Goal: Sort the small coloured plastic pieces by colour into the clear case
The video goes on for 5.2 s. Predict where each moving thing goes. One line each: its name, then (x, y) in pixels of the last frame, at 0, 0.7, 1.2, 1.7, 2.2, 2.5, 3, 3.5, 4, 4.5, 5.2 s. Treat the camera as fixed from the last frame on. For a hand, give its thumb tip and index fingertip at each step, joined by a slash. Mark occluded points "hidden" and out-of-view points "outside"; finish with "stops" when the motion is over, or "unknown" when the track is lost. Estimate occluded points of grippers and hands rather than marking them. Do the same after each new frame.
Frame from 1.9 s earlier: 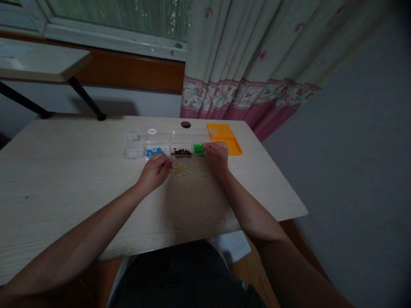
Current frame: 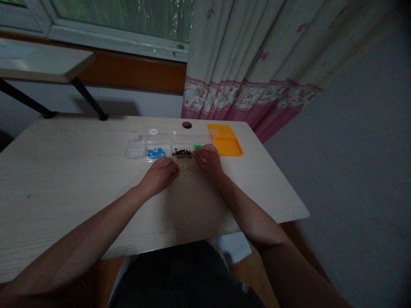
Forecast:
left hand: (177, 173)/(177, 172) (173, 166)/(174, 167) (172, 165)/(173, 165) (180, 180)/(177, 172) (171, 164)/(173, 163) (170, 165)/(174, 163) (174, 176)/(170, 168) (174, 173)/(170, 169) (175, 170)/(171, 170) stops
right hand: (193, 154)/(191, 155) (178, 180)/(175, 177) (182, 169)/(181, 168) (186, 163)/(184, 164) (184, 169)/(184, 169) (184, 164)/(183, 165) (186, 164)/(183, 163) (187, 162)/(183, 160) (185, 162)/(185, 161) stops

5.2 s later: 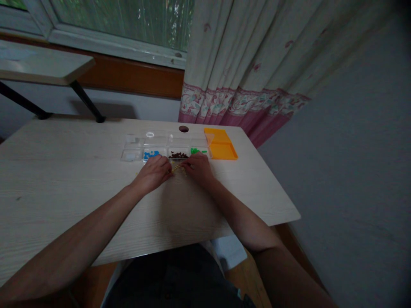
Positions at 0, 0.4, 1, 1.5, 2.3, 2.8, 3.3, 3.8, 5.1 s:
small yellow plastic pieces: (177, 168) (176, 168) hidden hidden (134, 156) (131, 160) (130, 159) (130, 158) hidden
left hand: (173, 174)/(169, 172) (171, 171)/(170, 172) (160, 159)/(161, 161) (175, 172)/(174, 171) (132, 152)/(130, 155) (131, 164)/(128, 166) (136, 172)/(137, 175) (157, 171)/(155, 173) (132, 148)/(129, 149)
right hand: (180, 165)/(183, 165) (179, 165)/(185, 167) (184, 162)/(185, 164) (174, 167)/(174, 168) (179, 165)/(179, 165) (180, 164)/(179, 165) (179, 165)/(178, 166) (178, 166)/(177, 167) (177, 169)/(175, 169)

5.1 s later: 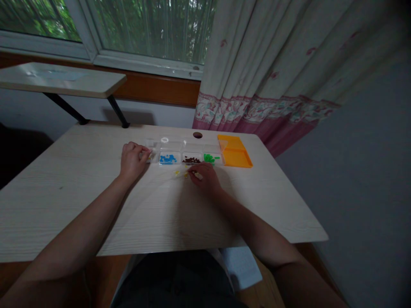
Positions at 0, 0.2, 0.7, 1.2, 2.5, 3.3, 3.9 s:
left hand: (150, 151)/(148, 152) (150, 151)/(149, 151) (150, 151)/(149, 153) (171, 164)/(173, 164) (167, 160)/(166, 167) (165, 158)/(164, 169) (143, 146)/(143, 155)

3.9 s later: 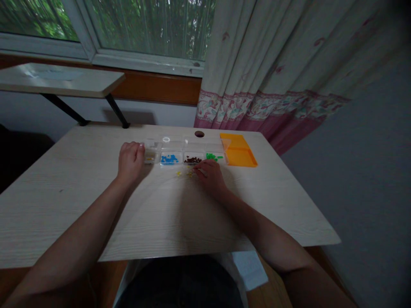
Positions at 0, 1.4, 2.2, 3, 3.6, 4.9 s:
left hand: (144, 146)/(144, 156) (185, 182)/(181, 180) (179, 174)/(176, 179) (172, 162)/(170, 171) (174, 163)/(170, 172) (152, 151)/(151, 156)
right hand: (195, 169)/(194, 169) (185, 177)/(186, 180) (197, 167)/(191, 166) (183, 183)/(181, 171) (190, 176)/(188, 170) (193, 170)/(192, 169)

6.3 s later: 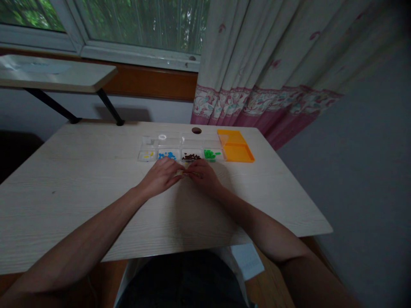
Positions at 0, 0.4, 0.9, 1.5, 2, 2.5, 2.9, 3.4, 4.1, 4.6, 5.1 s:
left hand: (182, 177)/(183, 170) (182, 177)/(181, 174) (173, 164)/(173, 167) (170, 160)/(167, 168) (171, 160)/(168, 168) (170, 160)/(167, 168) (147, 147)/(144, 158) (145, 148)/(142, 153) (176, 167)/(174, 168) (184, 177)/(180, 176) (176, 169)/(174, 170)
right hand: (185, 173)/(183, 172) (185, 175)/(182, 175) (195, 166)/(191, 164) (188, 173)/(184, 167) (184, 174)/(182, 168) (184, 173)/(184, 174) (194, 166)/(193, 166) (194, 166)/(192, 166) (189, 167)/(188, 169) (184, 172)/(183, 177) (192, 166)/(186, 168)

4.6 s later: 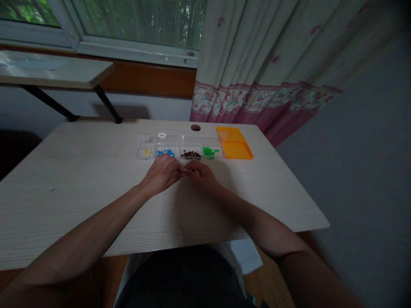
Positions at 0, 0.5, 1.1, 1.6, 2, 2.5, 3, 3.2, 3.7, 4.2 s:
left hand: (183, 174)/(179, 173) (175, 166)/(173, 167) (146, 145)/(147, 145) (143, 144)/(142, 150) (144, 145)/(142, 151) (158, 151)/(157, 154) (183, 173)/(178, 172) (181, 171)/(177, 172) (159, 150)/(158, 158) (146, 144)/(147, 152)
right hand: (182, 169)/(182, 174) (190, 163)/(185, 165) (185, 171)/(181, 167) (183, 171)/(182, 171) (188, 166)/(188, 166) (189, 160)/(190, 163) (181, 168)/(182, 174) (184, 167)/(182, 176) (191, 170)/(192, 168) (190, 170)/(189, 169)

